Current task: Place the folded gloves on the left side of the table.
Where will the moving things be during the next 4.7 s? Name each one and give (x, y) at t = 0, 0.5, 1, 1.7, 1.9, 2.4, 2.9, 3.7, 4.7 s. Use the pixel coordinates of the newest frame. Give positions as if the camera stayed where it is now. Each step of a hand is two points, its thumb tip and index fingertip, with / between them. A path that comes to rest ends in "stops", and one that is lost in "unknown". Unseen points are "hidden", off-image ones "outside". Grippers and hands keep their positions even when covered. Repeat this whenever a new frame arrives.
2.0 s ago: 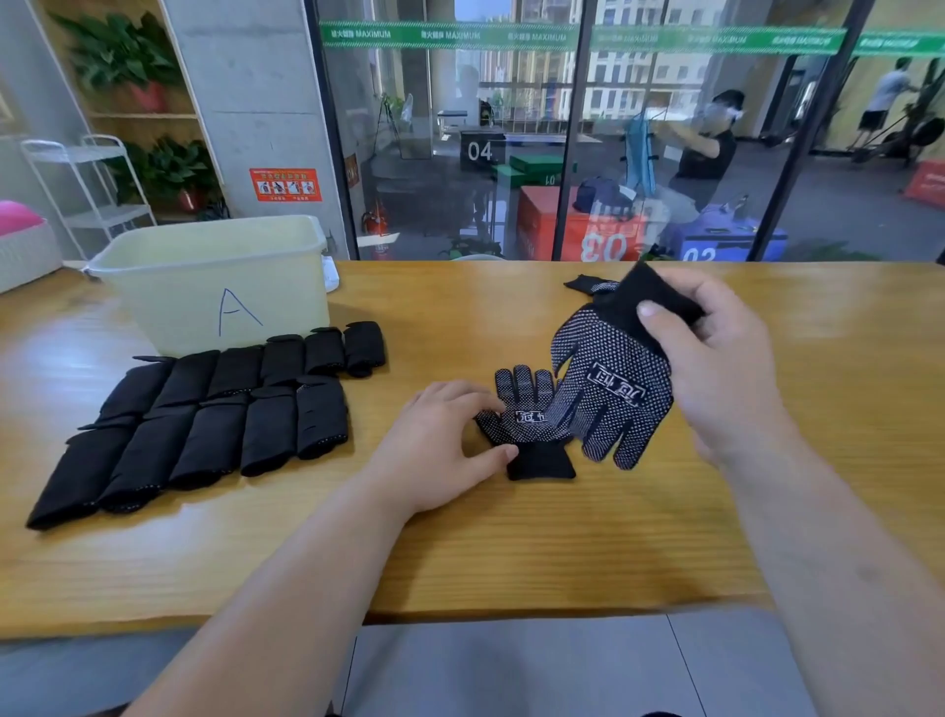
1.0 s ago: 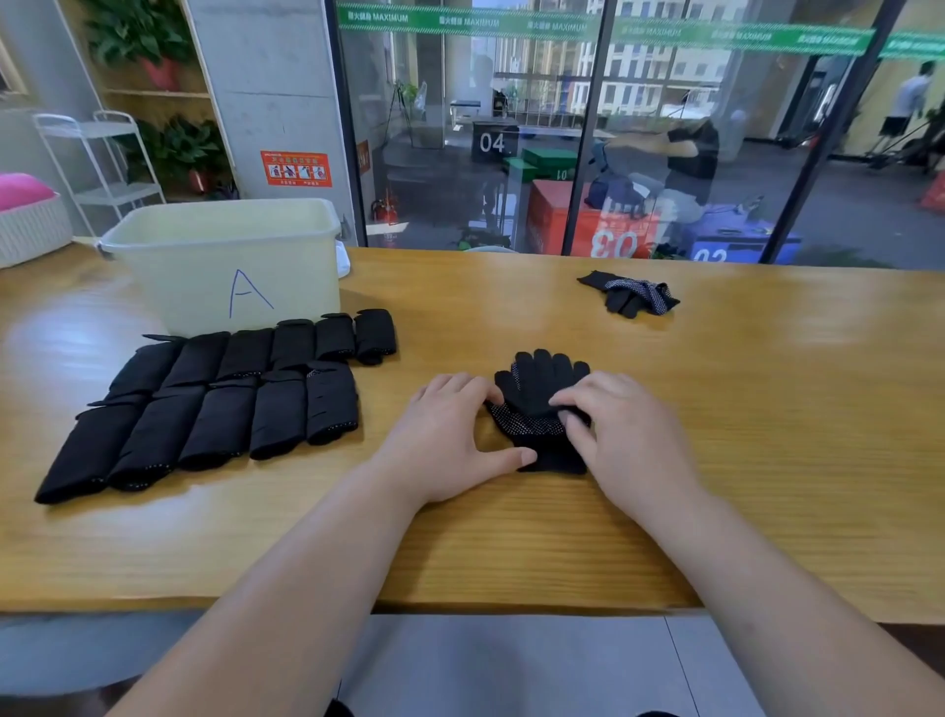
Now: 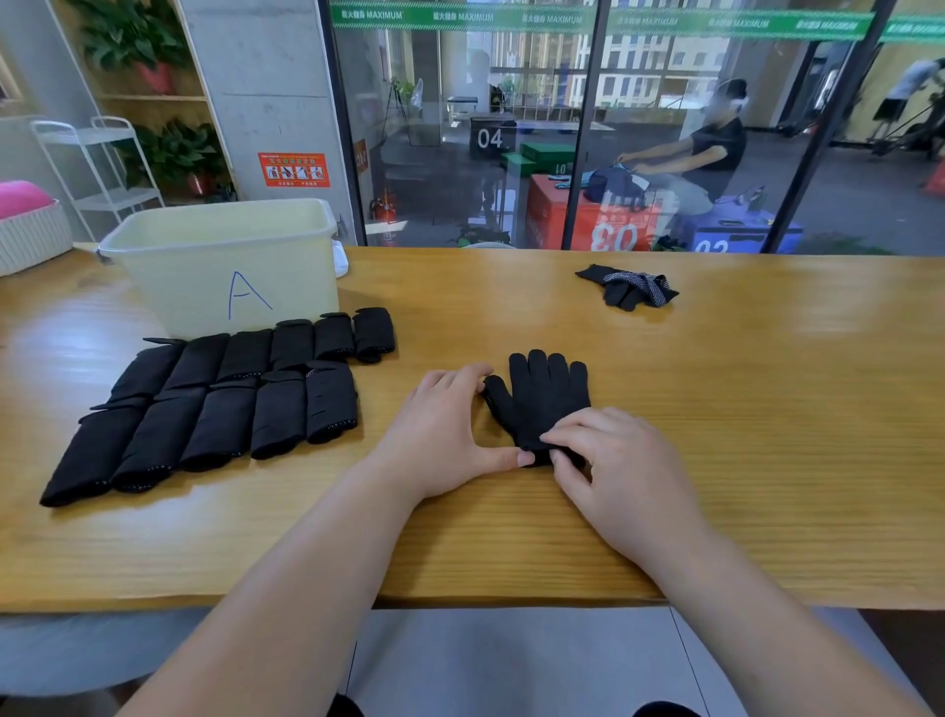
left hand: (534, 454)/(490, 364) (531, 433)/(500, 391) (532, 446)/(490, 384) (507, 403)/(469, 363) (505, 399)/(470, 363) (517, 423)/(498, 382) (518, 429)/(493, 375) (532, 449)/(522, 429) (513, 417)/(506, 385)
right hand: (557, 452)/(547, 441) (559, 439)/(551, 435) (520, 397)/(540, 366) (492, 386)/(509, 345) (488, 391)/(506, 351) (525, 382)/(547, 356) (559, 421)/(555, 379) (548, 448)/(546, 435) (552, 420)/(554, 375)

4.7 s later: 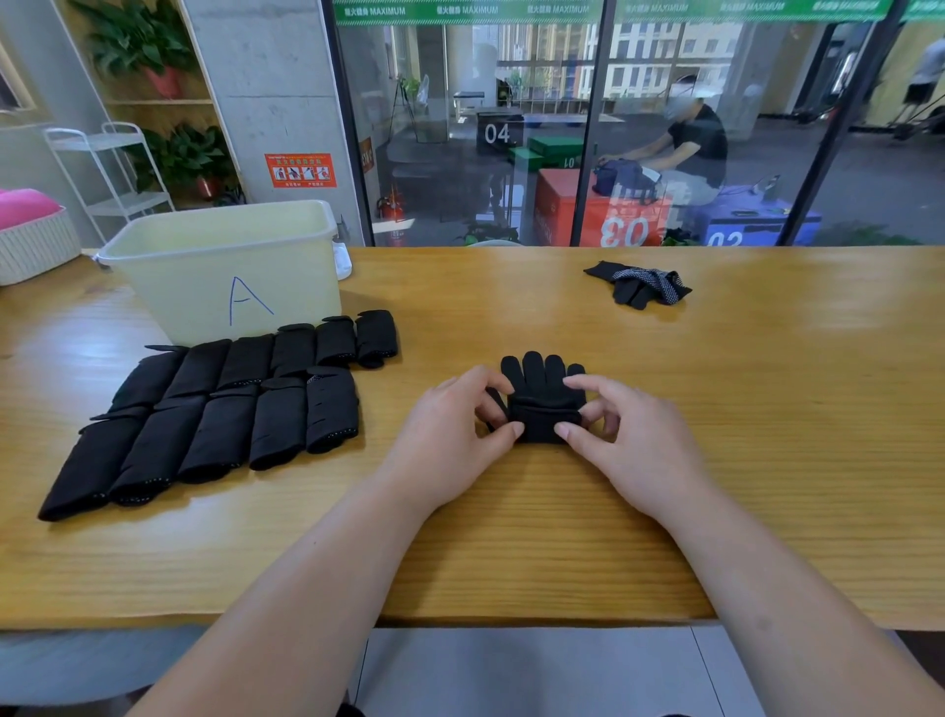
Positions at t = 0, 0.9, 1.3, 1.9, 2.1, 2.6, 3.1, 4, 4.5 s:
left hand: (518, 424)/(511, 391) (512, 418)/(516, 401) (518, 424)/(522, 401) (512, 407)/(514, 387) (504, 405)/(510, 390) (518, 427)/(520, 384) (501, 393)/(499, 372) (529, 448)/(524, 383) (527, 435)/(515, 383)
right hand: (559, 428)/(561, 380) (576, 427)/(558, 424) (557, 439)/(555, 412) (570, 400)/(574, 384) (568, 398)/(567, 387) (568, 429)/(553, 391) (574, 405)/(572, 376) (543, 441)/(545, 381) (553, 427)/(542, 393)

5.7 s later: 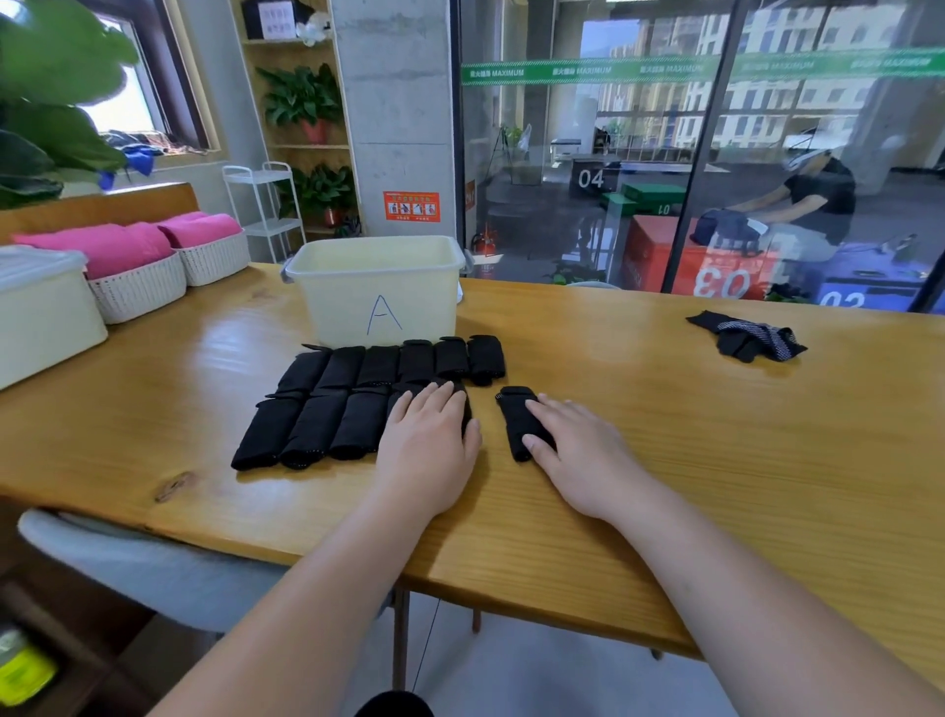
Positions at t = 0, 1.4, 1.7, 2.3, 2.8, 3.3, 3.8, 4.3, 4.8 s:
black dotted work glove: (521, 421) hidden (493, 414) stops
black dotted work glove: (747, 330) (747, 330) (747, 330) (747, 330) (747, 330) (744, 325) (734, 336) (714, 367) (690, 396)
black dotted work glove: (744, 346) (744, 346) (744, 346) (744, 346) (744, 346) (753, 343) (752, 358) (746, 394) (720, 426)
left hand: (473, 416)/(459, 389) (536, 421)/(514, 393) (639, 430)/(616, 390) (707, 416)/(675, 383) (703, 409)/(668, 375) (702, 409)/(667, 375) (702, 410)/(667, 380) (695, 409)/(681, 378) (668, 437)/(665, 403)
right hand: (526, 431)/(529, 394) (577, 425)/(589, 389) (657, 438)/(670, 402) (730, 429)/(749, 402) (712, 365)/(734, 348) (707, 348)/(734, 338) (705, 369)/(736, 356) (697, 412)/(714, 392) (716, 454)/(702, 434)

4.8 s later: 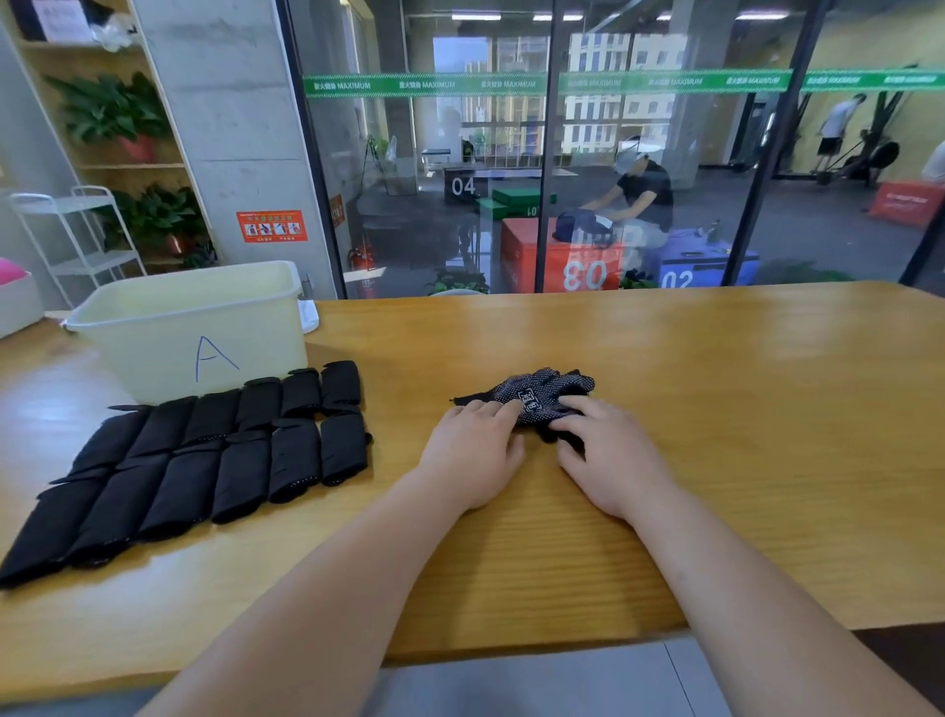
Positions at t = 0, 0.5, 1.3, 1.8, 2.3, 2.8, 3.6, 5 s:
black dotted work glove: (529, 395) (478, 409) (459, 403) (451, 413) stops
black dotted work glove: (561, 417) (555, 406) (555, 436) (563, 435) (554, 370) (555, 413) (552, 423) (552, 423)
left hand: (517, 436)/(514, 403) (483, 431)/(463, 446) (492, 434)/(481, 410) (493, 435)/(486, 409) (492, 435)/(485, 411) (489, 436)/(482, 412) (506, 443)/(488, 406) (492, 465)/(478, 423)
right hand: (560, 443)/(549, 427) (570, 429)/(566, 440) (579, 405)/(562, 412) (554, 399)/(567, 384) (559, 337)/(563, 325) (613, 433)/(576, 431) (512, 434)/(525, 397) (513, 465)/(530, 423)

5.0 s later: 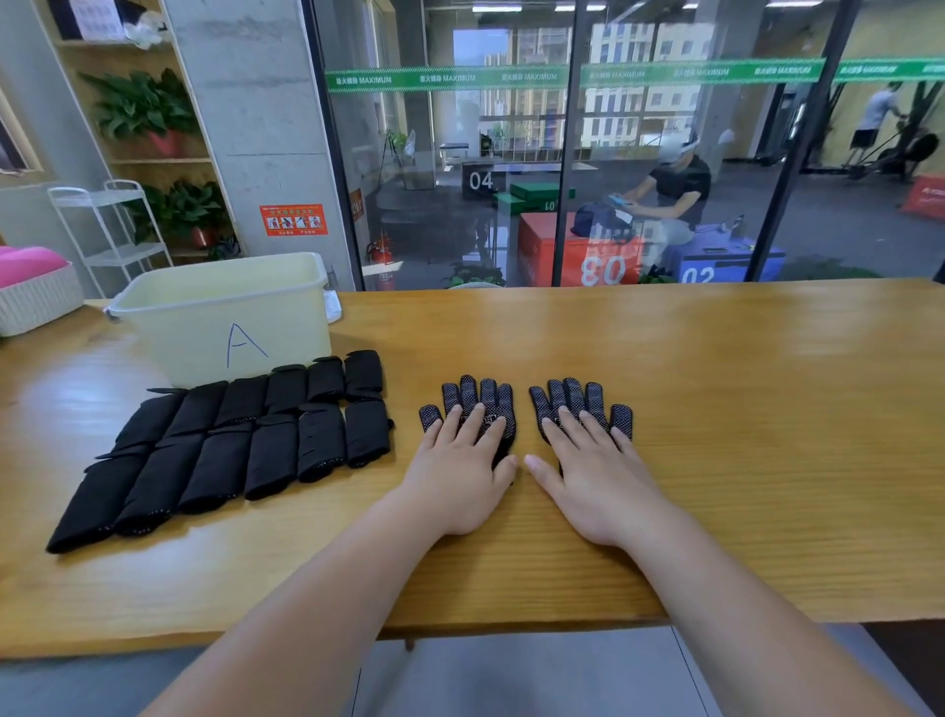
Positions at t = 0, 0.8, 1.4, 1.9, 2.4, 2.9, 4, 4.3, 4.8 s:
black dotted work glove: (576, 412) (576, 412) (576, 412) (574, 416) (598, 410) (585, 372) (508, 400) (508, 412) (509, 417)
left hand: (512, 452)/(498, 412) (490, 456)/(493, 454) (506, 463)/(503, 452) (504, 462)/(500, 449) (509, 461)/(508, 441) (513, 464)/(515, 455) (500, 459)/(498, 443) (502, 460)/(486, 446) (502, 462)/(477, 448)
right hand: (532, 452)/(549, 413) (563, 456)/(559, 451) (580, 443)/(623, 449) (596, 446)/(612, 441) (641, 412)/(647, 398) (601, 303)/(583, 265) (532, 418)/(522, 410) (527, 444)/(517, 435) (531, 457)/(522, 449)

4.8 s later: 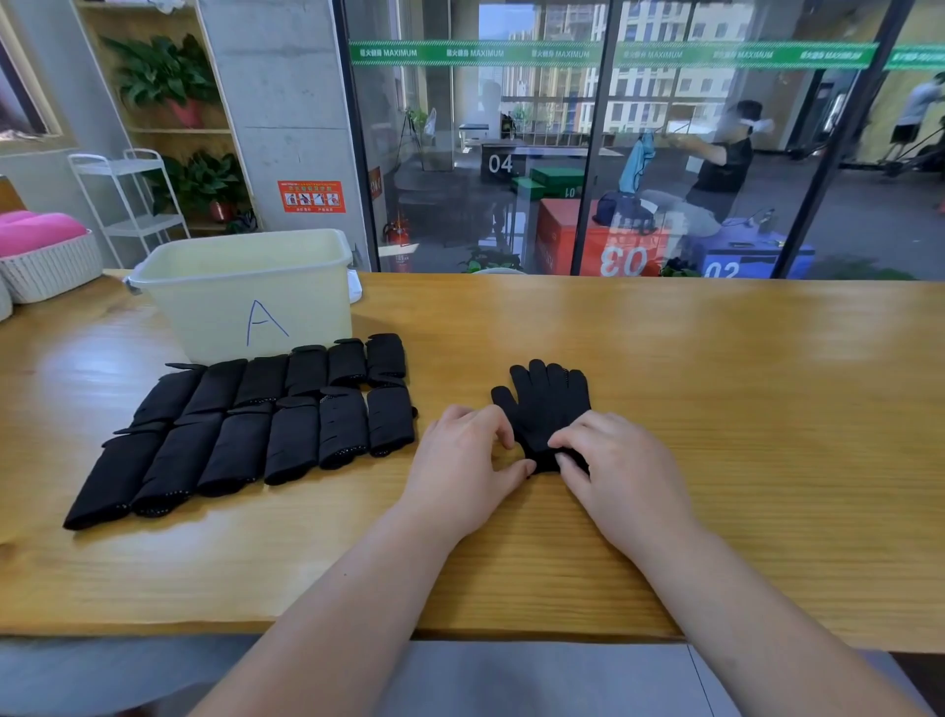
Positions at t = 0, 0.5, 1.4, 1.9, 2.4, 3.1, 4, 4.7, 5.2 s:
black dotted work glove: (542, 411) (544, 412) (534, 414) (535, 413) (532, 427) (521, 455) (541, 443) stops
left hand: (533, 458)/(507, 443) (533, 457)/(510, 437) (538, 456)/(531, 429) (515, 440)/(514, 420) (483, 411)/(489, 404) (485, 426)/(495, 408) (522, 499)/(519, 473) (514, 488)/(514, 488) (529, 498)/(521, 466)
right hand: (562, 455)/(554, 446) (559, 461)/(550, 452) (529, 405)/(533, 377) (503, 392)/(523, 362) (501, 390)/(522, 363) (522, 418)/(531, 386) (559, 514)/(557, 493) (558, 505)/(554, 492) (571, 479)/(564, 475)

